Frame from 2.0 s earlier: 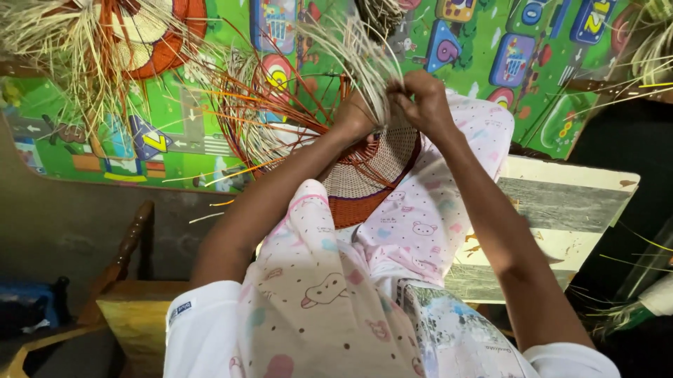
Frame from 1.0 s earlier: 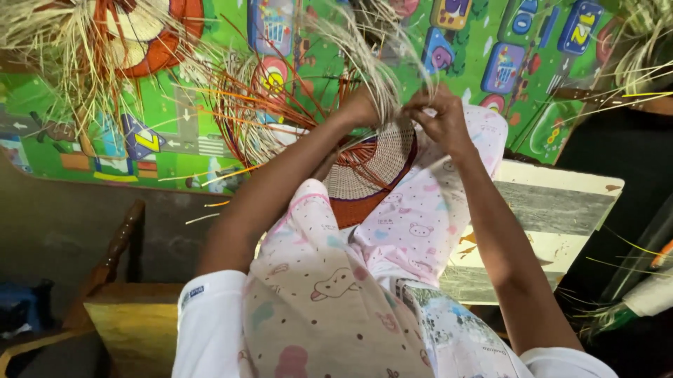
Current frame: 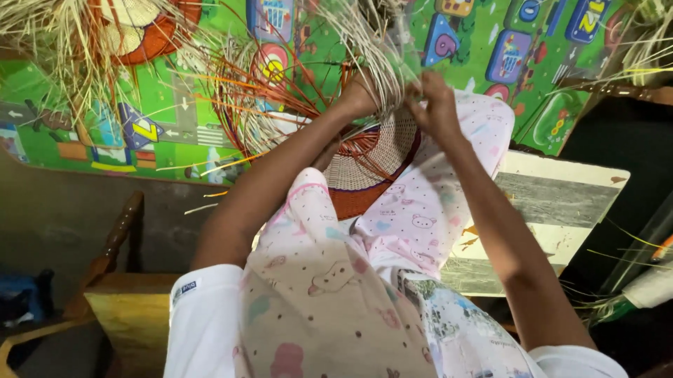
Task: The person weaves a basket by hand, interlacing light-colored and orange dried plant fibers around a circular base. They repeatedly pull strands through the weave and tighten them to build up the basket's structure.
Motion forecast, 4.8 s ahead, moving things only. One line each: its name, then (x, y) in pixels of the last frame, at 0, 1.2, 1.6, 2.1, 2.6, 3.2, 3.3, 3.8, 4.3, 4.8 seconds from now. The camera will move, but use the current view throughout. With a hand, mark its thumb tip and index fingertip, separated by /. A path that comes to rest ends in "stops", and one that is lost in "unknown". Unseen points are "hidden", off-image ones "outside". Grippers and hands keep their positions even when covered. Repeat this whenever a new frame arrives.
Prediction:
round orange and cream woven basket base: (357, 155) (356, 157) (357, 155) (357, 161) (358, 167) (350, 172) (347, 164) (333, 149) (340, 152) (342, 152)
bunch of light-colored weaving fibers: (381, 69) (383, 73) (388, 66) (383, 84) (407, 118) (404, 118) (401, 107) (395, 115) (403, 119) (403, 124)
left hand: (402, 112)/(388, 97) (399, 100)/(387, 101) (394, 91)/(381, 99) outside/(318, 14) (254, 25)/(223, 13) (254, 141)/(244, 127) (284, 127)/(281, 116) (369, 115)/(363, 115) (375, 125)/(368, 123) (281, 183)/(272, 181)
right hand: (407, 97)/(401, 90) (409, 100)/(410, 97) (420, 87)/(420, 74) (466, 173)/(458, 165) (536, 218)/(563, 213) (395, 168)/(429, 120) (423, 163)/(432, 128) (437, 177)/(442, 164) (420, 114)/(416, 106) (419, 115)/(415, 105)

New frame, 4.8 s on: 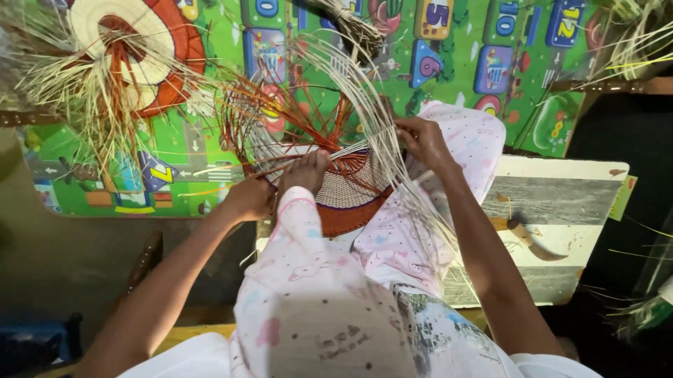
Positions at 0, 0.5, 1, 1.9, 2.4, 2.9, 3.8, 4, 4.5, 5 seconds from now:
left hand: (275, 206)/(268, 205) (406, 123)/(400, 121) (379, 112)/(374, 116) (389, 123)/(389, 120) (393, 121)/(386, 112) (393, 118)/(390, 107) (388, 119)/(385, 105) (392, 115)/(389, 111) (378, 113)/(376, 108) (369, 144)/(370, 146)
right hand: (396, 132)/(391, 123) (395, 131)/(394, 125) (392, 111)/(389, 121) (398, 102)/(398, 106) (398, 114)/(394, 112) (409, 103)/(399, 112) (394, 111)/(391, 124) (421, 86)/(410, 93) (392, 108)/(392, 123) (411, 102)/(405, 102)

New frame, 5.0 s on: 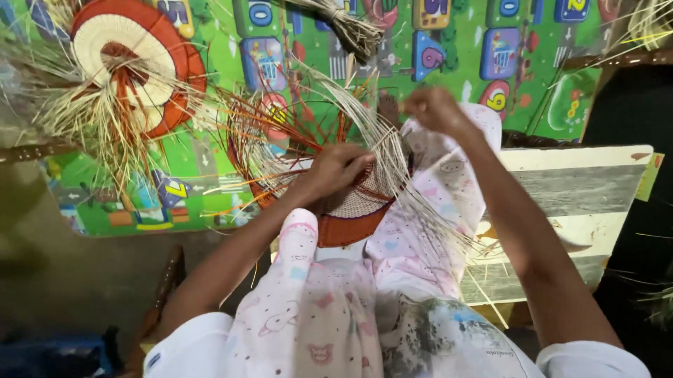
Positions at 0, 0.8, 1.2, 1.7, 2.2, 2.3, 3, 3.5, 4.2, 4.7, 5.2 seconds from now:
bunch of light-colored weaving fibers: (387, 147) (370, 127) (373, 125) (378, 136) (379, 131) (376, 131) (369, 126) (372, 137) (359, 111) (366, 113) (363, 117)
left hand: (371, 157)/(373, 158) (328, 108)/(321, 129) (346, 150)/(350, 150) (267, 196)/(271, 194) (267, 223)/(266, 223) (279, 235)/(277, 231) (373, 125)/(372, 128) (361, 133)/(360, 116) (368, 157)/(365, 151) (366, 146)/(356, 141) (367, 157)/(366, 145)
right hand: (411, 108)/(405, 108) (362, 135)/(358, 136) (367, 148)/(363, 147) (341, 180)/(341, 174) (342, 173)/(340, 170) (350, 164)/(348, 163) (369, 107)/(369, 96) (391, 152)/(378, 127) (381, 156)/(379, 139) (377, 147)/(379, 141) (378, 149)/(382, 146)

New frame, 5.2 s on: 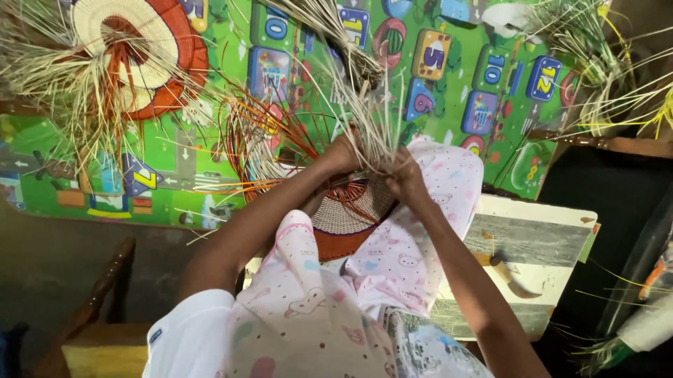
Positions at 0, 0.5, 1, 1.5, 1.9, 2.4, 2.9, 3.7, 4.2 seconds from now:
bunch of light-colored weaving fibers: (370, 136) (371, 135) (369, 135) (366, 131) (363, 123) (363, 125) (368, 122) (375, 125) (377, 129)
left hand: (368, 174)/(368, 162) (374, 165)/(373, 159) (376, 157)/(369, 151) (380, 154)/(370, 154) (385, 151)/(373, 157) (371, 134)/(373, 144) (377, 147)/(370, 153) (384, 164)/(373, 153) (380, 163)/(372, 151)
right hand: (378, 169)/(382, 167) (382, 168)/(378, 166) (383, 161)/(382, 163) (379, 162)/(383, 164) (384, 151)/(384, 149) (390, 151)/(392, 148) (378, 149)/(383, 141) (390, 153)/(392, 149) (388, 165)/(393, 162)

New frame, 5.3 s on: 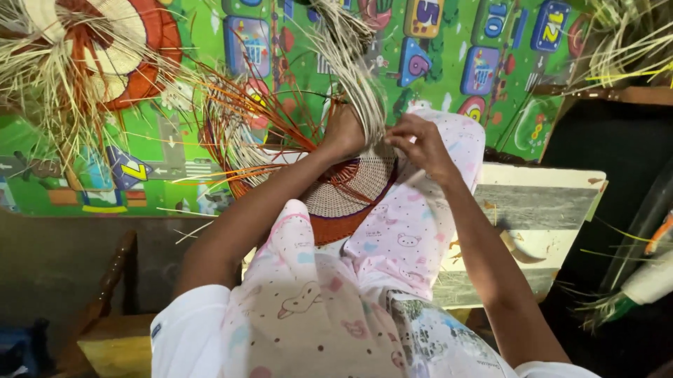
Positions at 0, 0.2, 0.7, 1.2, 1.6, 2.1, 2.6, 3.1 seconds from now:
bunch of light-colored weaving fibers: (363, 100) (365, 102) (373, 99) (371, 132) (376, 150) (382, 153) (386, 155) (388, 152)
left hand: (382, 124)/(370, 126) (381, 132)/(367, 127) (343, 69)/(342, 88) outside (387, 130)/(382, 130) (381, 127)/(380, 129) (383, 132)/(384, 131) (391, 129)/(381, 117)
right hand: (384, 140)/(386, 135) (394, 118)/(394, 115) (377, 143)/(378, 139) (451, 299)/(453, 308) (426, 163)/(417, 166) (460, 65)/(448, 75) (388, 113)/(385, 119) (403, 116)/(397, 126)

